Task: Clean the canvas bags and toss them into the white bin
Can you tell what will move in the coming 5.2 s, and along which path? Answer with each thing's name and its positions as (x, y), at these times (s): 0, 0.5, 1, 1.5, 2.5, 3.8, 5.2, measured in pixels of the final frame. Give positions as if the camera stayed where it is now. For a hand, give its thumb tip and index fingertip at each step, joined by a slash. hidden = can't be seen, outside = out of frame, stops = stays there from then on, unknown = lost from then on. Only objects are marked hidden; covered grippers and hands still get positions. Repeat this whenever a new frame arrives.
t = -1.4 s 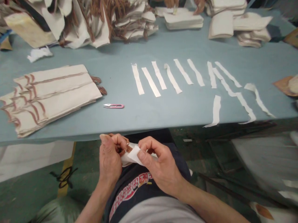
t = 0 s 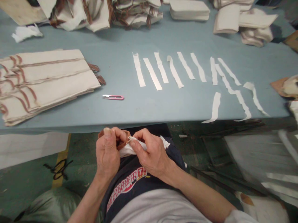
cream canvas bag with brown lining: (127, 147) (126, 139) (129, 139) (128, 140) (128, 145) (136, 155) (133, 151)
white fabric strip: (137, 144) (140, 141) (140, 142) (138, 144) (135, 150) (145, 180) (145, 173)
left hand: (107, 128)/(125, 145) (132, 141)/(129, 146) (131, 144)/(134, 147) (124, 145)/(131, 147) (122, 143)/(130, 149) (119, 149)/(128, 155) (129, 141)/(130, 153)
right hand: (130, 140)/(132, 144) (133, 136)/(137, 143) (131, 138)/(137, 143) (127, 139)/(135, 146) (120, 145)/(129, 137) (127, 152)/(140, 142) (138, 144)/(143, 146)

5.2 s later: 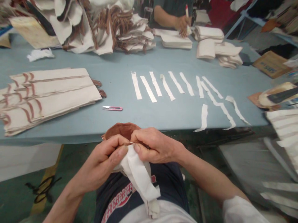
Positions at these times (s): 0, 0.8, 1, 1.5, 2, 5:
cream canvas bag with brown lining: (130, 155) (131, 160) (131, 160) (131, 161) (128, 163) hidden
white fabric strip: (141, 174) (138, 184) (136, 182) (135, 184) (135, 186) hidden
left hand: (127, 146)/(127, 158) (128, 154)/(119, 171) (127, 156)/(122, 169) (125, 158)/(125, 169) (123, 161)/(112, 178) unknown
right hand: (134, 149)/(139, 150) (135, 155)/(138, 158) (133, 154)/(135, 158) (133, 159)/(135, 162) (130, 163)/(132, 166) unknown

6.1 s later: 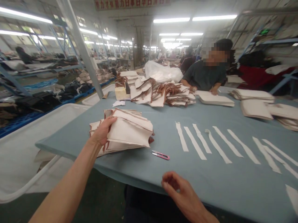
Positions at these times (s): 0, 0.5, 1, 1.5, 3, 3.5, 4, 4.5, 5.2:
cream canvas bag with brown lining: (130, 129) (133, 119) (174, 125) (204, 221) outside outside outside (185, 222) (183, 222)
left hand: (118, 114)/(120, 115) (121, 112)/(126, 114) unknown
right hand: (162, 184)/(162, 184) (143, 124)/(139, 119) (192, 110)/(187, 119) (220, 209)/outside outside (206, 222)/outside (209, 221)/outside (200, 219)/outside outside

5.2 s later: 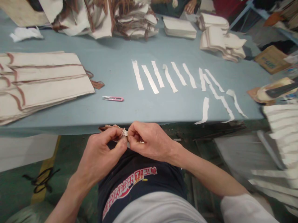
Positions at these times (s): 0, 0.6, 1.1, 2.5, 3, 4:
cream canvas bag with brown lining: (130, 141) (136, 146) (129, 141) (132, 145) (129, 141) (128, 144)
left hand: (124, 138)/(126, 144) (126, 138)/(127, 145) (122, 135)/(125, 143) (118, 136)/(123, 137) (121, 134)/(125, 136) (107, 126)/(111, 136)
right hand: (131, 139)/(132, 140) (130, 140)/(133, 141) (127, 129)/(129, 134) (125, 132)/(126, 135) (128, 130)/(127, 133) (117, 102)/(121, 100)

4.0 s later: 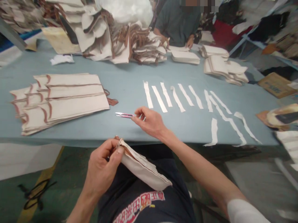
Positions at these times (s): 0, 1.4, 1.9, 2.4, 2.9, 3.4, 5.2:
cream canvas bag with brown lining: (141, 166) (137, 163) (136, 164) (145, 166) (137, 176) (136, 183) (129, 187)
pink thread snips: (126, 115) (145, 149) (141, 145) (144, 101) (130, 112) stops
left hand: (124, 145)/(125, 155) (130, 144)/(129, 150) (129, 145)/(130, 154) (138, 153)/(138, 161) (125, 154)/(128, 167) (124, 157)/(121, 174) (118, 161)/(116, 170)
right hand: (131, 120)/(134, 118) (142, 146)/(143, 152) (138, 143)/(138, 146) (140, 104)/(138, 104) (128, 115)/(128, 110) (125, 160)/(119, 154) (120, 165)/(130, 164)

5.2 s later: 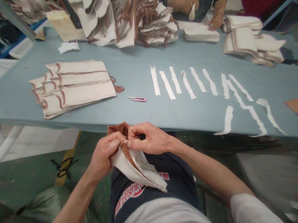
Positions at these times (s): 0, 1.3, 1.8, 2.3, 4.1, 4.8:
cream canvas bag with brown lining: (134, 164) (135, 130) (141, 136) (145, 140) (150, 157) (139, 147)
white fabric strip: (155, 81) (155, 81) (152, 80) (155, 96) (163, 138) (178, 132)
right hand: (126, 145)/(135, 145) (136, 142)/(143, 140) (148, 80)/(152, 77) (155, 88)/(153, 94) (161, 130)/(162, 137) (175, 121)/(176, 131)

